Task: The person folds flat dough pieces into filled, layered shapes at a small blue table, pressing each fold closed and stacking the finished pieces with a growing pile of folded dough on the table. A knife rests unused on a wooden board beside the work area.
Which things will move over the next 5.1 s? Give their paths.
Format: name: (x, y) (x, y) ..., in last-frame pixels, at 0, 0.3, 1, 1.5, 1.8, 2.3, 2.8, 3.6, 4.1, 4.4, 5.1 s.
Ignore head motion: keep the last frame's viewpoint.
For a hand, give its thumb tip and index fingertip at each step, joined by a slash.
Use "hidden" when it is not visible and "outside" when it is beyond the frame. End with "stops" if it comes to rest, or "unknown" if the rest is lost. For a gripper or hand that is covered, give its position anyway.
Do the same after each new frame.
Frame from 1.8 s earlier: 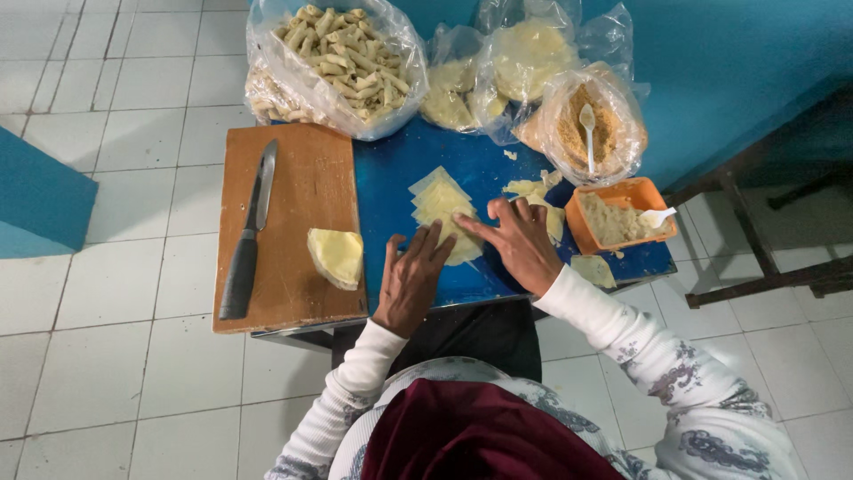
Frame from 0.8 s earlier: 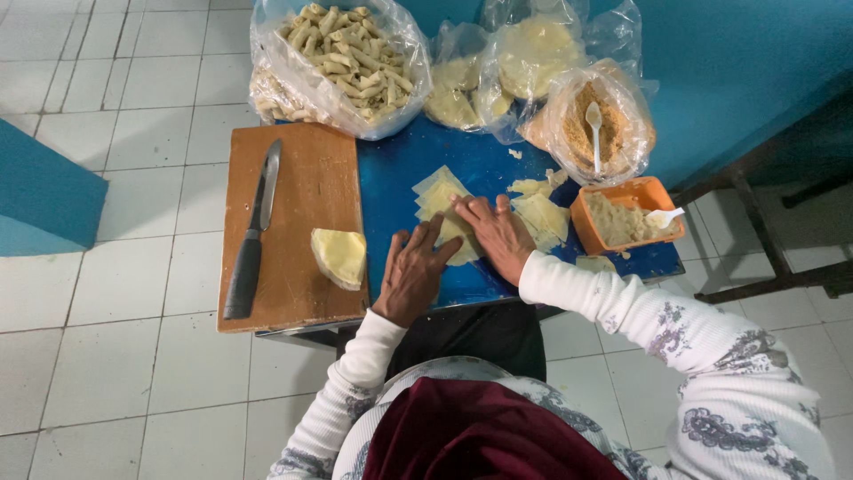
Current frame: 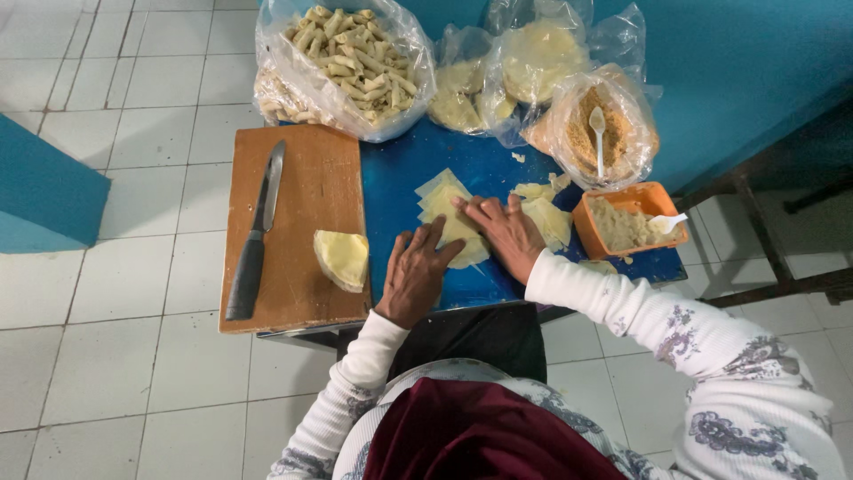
thin wedge-shaped dough wrapper: hidden hidden hidden hidden hidden (432, 285) (435, 288) (466, 267) (462, 259) stops
left hand: (436, 260)/(460, 240) (434, 259)/(459, 238) (429, 259)/(456, 236) (433, 259)/(457, 236) (436, 264)/(459, 238) (428, 251)/(455, 224) (417, 273)/(417, 269) (451, 269)/(438, 266) (445, 276)/(456, 248) (439, 277)/(455, 249) (436, 276)/(455, 250)
right hand: (500, 218)/(456, 196) (512, 208)/(483, 185) (591, 260)/(603, 251) (488, 229)/(463, 211) (492, 215)/(463, 194) (484, 218)/(465, 196) (448, 270)/(439, 236) (467, 252)/(477, 217) (466, 242)/(469, 203) (488, 256)/(457, 231) (596, 265)/(602, 251)

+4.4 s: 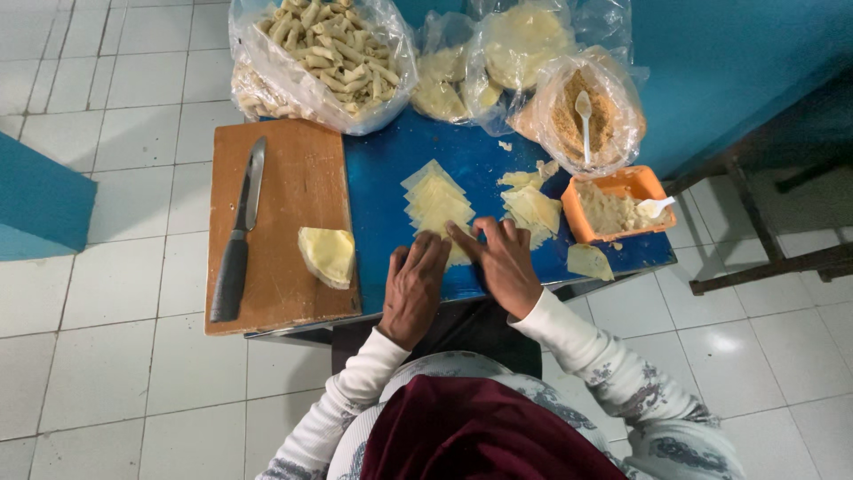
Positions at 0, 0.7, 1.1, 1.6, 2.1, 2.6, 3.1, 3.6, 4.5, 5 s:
left hand: (431, 270)/(445, 241) (427, 269)/(446, 242) (425, 270)/(447, 242) (426, 274)/(449, 245) (426, 276)/(449, 244) (421, 272)/(448, 244) stops
right hand: (480, 247)/(447, 222) (588, 252)/(594, 238) (587, 246)/(597, 228) (483, 246)/(448, 224) (482, 247)/(445, 224) (574, 245)/(578, 205) (584, 288)/(583, 249) (612, 292)/(606, 242) (599, 282)/(601, 240) (572, 153)/(590, 137)

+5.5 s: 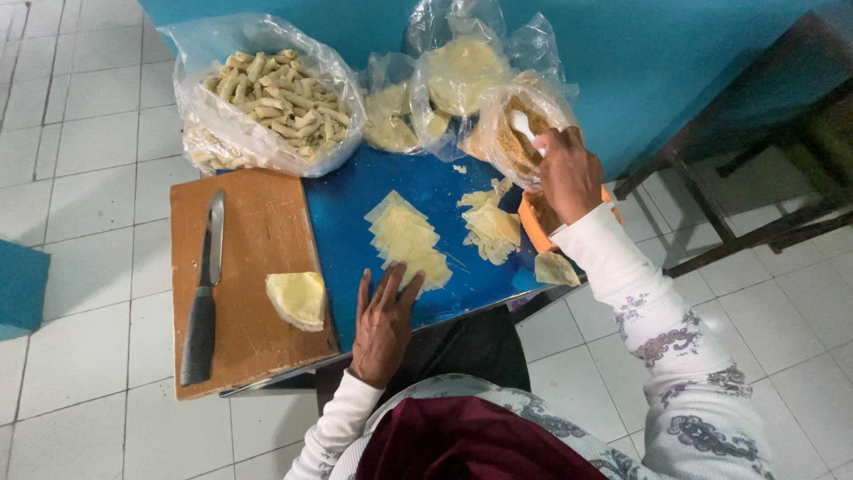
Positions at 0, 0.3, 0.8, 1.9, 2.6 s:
translucent white plastic spoon: (528, 133) (533, 128) (531, 136) (437, 267) (445, 271)
left hand: (392, 307)/(418, 273) (393, 305)/(416, 274) (392, 307)/(415, 273) (405, 286)/(385, 277) (401, 286)/(395, 275)
right hand: (548, 151)/(543, 139) (547, 146)/(552, 137) (539, 142)/(539, 139) (463, 271)/(457, 263) (479, 280)/(467, 267)

